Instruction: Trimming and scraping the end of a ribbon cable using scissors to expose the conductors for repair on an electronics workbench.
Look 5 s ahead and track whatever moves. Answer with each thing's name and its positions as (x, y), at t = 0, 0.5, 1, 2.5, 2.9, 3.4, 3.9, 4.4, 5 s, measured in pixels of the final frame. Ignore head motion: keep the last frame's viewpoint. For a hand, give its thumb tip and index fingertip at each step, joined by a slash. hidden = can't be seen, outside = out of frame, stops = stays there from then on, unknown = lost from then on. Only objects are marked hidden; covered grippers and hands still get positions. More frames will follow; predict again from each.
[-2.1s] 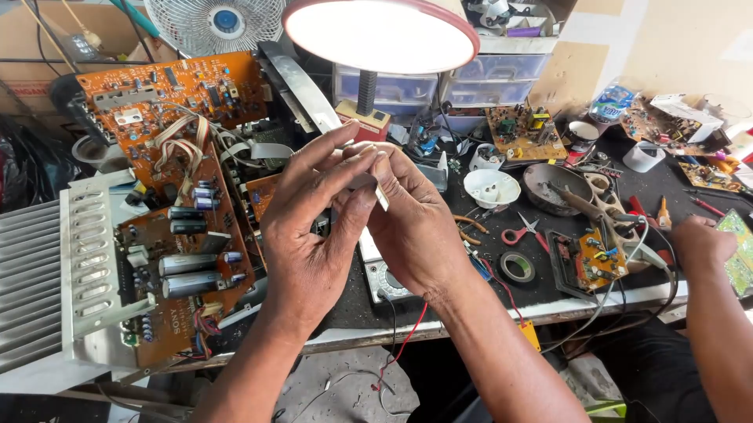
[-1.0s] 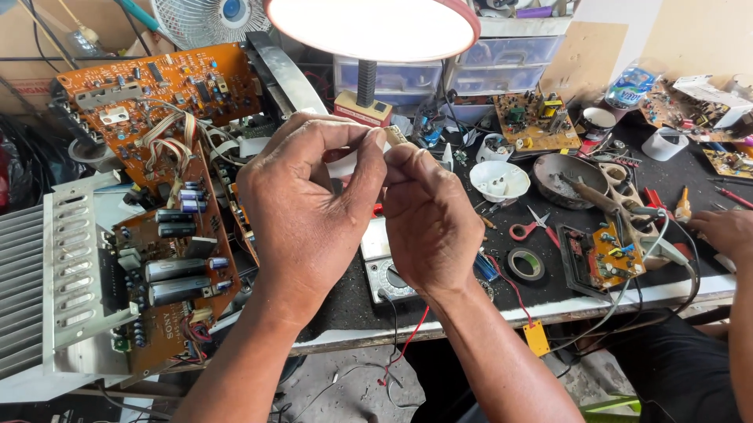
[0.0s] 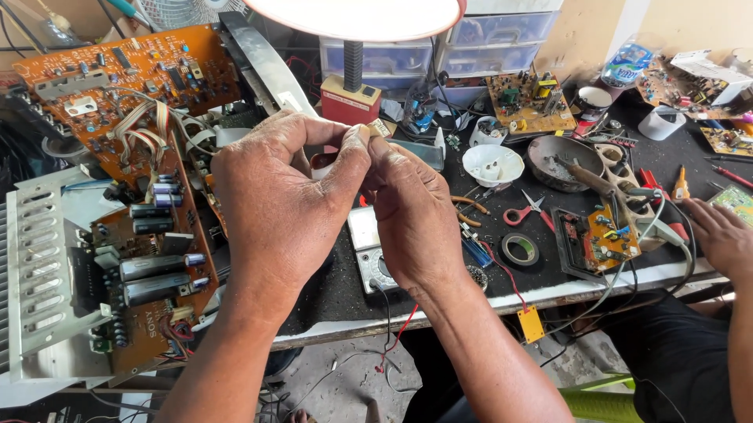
white flat ribbon cable: (324, 170) (272, 142) (320, 170) (304, 174) (304, 174) (311, 177) stops
left hand: (355, 135)/(352, 143) (388, 173)/(383, 181) (405, 227)/(379, 241) (394, 174)/(394, 166) (395, 176)/(392, 165) (392, 178)/(394, 169) (387, 177)/(389, 167) stops
right hand: (378, 151)/(348, 150) (420, 184)/(418, 172) (415, 190)/(400, 218) (409, 186)/(399, 185) (407, 180)/(396, 186) (408, 184)/(405, 187) (457, 182)/(448, 183) (435, 191)/(432, 188) (404, 177)/(395, 175)

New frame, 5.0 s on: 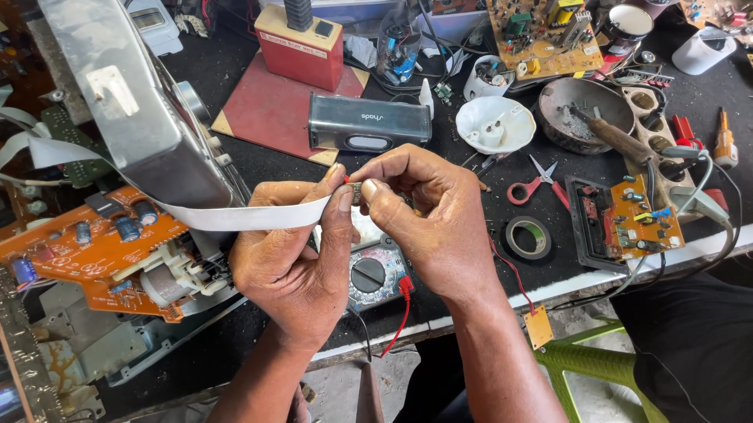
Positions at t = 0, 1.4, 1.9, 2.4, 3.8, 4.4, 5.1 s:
white flat ribbon cable: (198, 219) (196, 215) (180, 212) (215, 258) (87, 244) (102, 247) (221, 38)
red-handled scissors: (541, 180) (541, 180) (541, 180) (549, 184) (547, 162) (454, 240) (317, 183)
left hand: (339, 193)/(338, 174) (350, 204)/(356, 185) (337, 225)/(350, 219) (322, 288)/(328, 297) (82, 313)/(143, 259) (228, 210)/(232, 197) (211, 38)/(222, 58)
right hand: (368, 188)/(354, 185) (566, 197)/(568, 183) (568, 193)/(572, 163) (574, 182)/(574, 174) (554, 173)/(552, 136) (452, 228)/(440, 176) (292, 120)/(280, 86)

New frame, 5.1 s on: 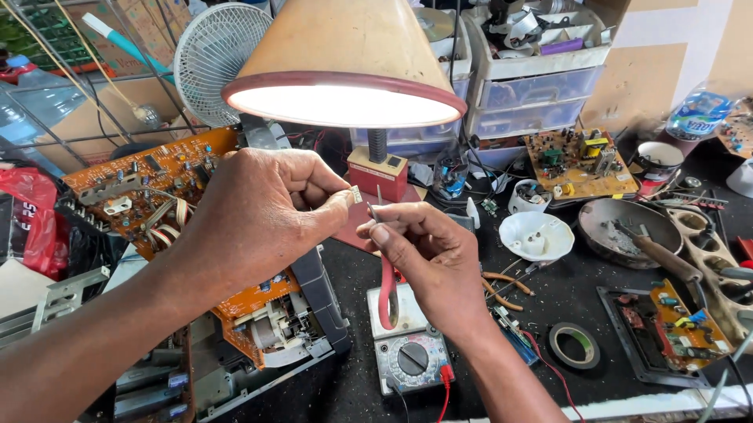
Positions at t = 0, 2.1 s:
white flat ribbon cable: (351, 196) (305, 228)
red-handled scissors: (386, 268) (495, 387)
left hand: (347, 197)/(349, 204) (353, 185)/(326, 228)
right hand: (377, 233)/(373, 216) (492, 389)/(487, 398)

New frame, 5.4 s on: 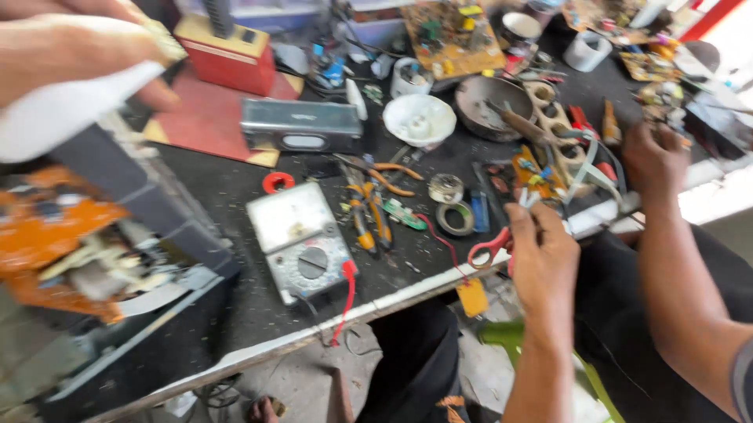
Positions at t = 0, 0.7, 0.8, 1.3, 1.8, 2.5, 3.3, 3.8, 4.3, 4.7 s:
white flat ribbon cable: (77, 108) (52, 129) (44, 120) (107, 151) (118, 157) (90, 127) (99, 150) (109, 156) (102, 145) (102, 152)
red-handled scissors: (504, 235) (234, 126) (227, 102) (252, 117) (231, 143) (190, 78) (221, 110) (218, 125) (222, 121) (216, 114)
left hand: (161, 45)/(173, 64) (147, 44)/(165, 64) (125, 23)/(149, 46) (188, 79)/(197, 95) (200, 80)/(216, 97) (143, 23)/(150, 20) (180, 65)/(176, 53) (192, 75)/(189, 66) (191, 61)/(194, 75) (188, 63)/(183, 78)
right hand: (515, 210)/(511, 222) (234, 108)/(244, 16) (233, 88)/outside (255, 99)/(221, 47) (243, 134)/(221, 83) (202, 66)/(154, 6) (234, 109)/(199, 60) (233, 112)/(199, 67) (235, 111)/(201, 68) (228, 110)/(200, 63)

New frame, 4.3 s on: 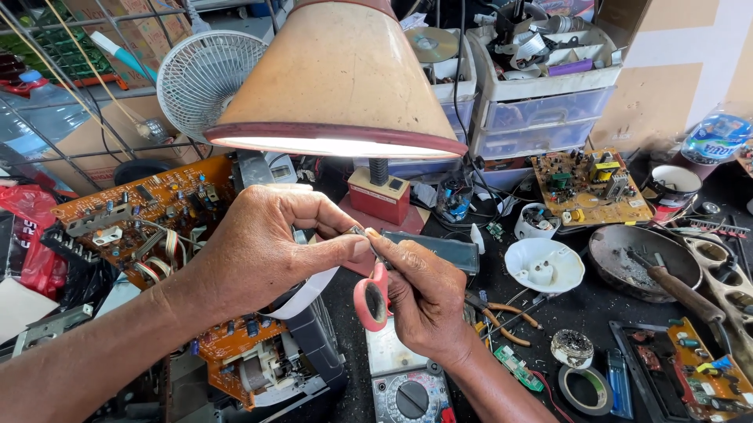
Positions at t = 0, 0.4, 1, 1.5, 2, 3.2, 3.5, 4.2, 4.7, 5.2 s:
red-handled scissors: (378, 275) (375, 269) (373, 284) (374, 280) (399, 268) (373, 288) (371, 287) (411, 248) (380, 284) (373, 280)
left hand: (372, 244)/(369, 248) (368, 242)/(361, 247) (372, 261)/(368, 248) (371, 254)/(365, 251) (373, 254)/(363, 250) (368, 255)/(360, 256) (372, 251)/(362, 255) (372, 254)/(367, 256) (373, 257)/(374, 245) (372, 249)/(372, 245)
right hand: (389, 270)/(372, 236) (385, 269)/(372, 231) (383, 277)/(370, 243) (381, 276)/(368, 242) (405, 262)/(397, 225) (386, 279)/(375, 244) (387, 280)/(377, 243) (418, 243)/(418, 212) (390, 273)/(381, 239) (389, 271)/(379, 234)

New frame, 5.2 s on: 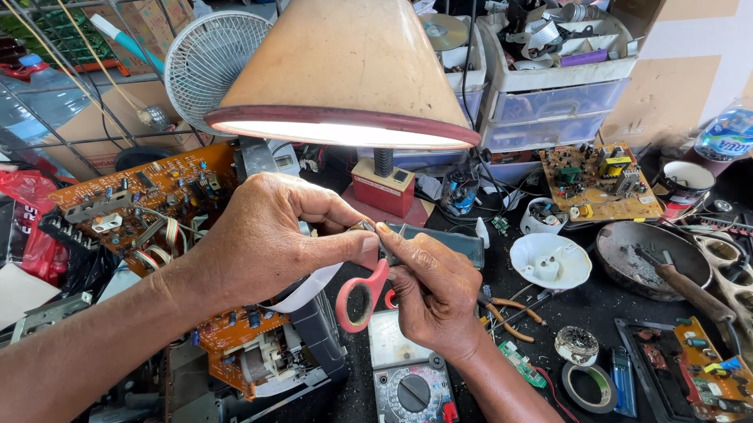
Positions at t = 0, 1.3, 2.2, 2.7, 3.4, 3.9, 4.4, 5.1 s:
left hand: (377, 243)/(378, 239) (378, 245)/(375, 246) (379, 244)/(377, 242) (383, 259)/(376, 245) (378, 245)/(377, 245) (380, 254)/(379, 245) stops

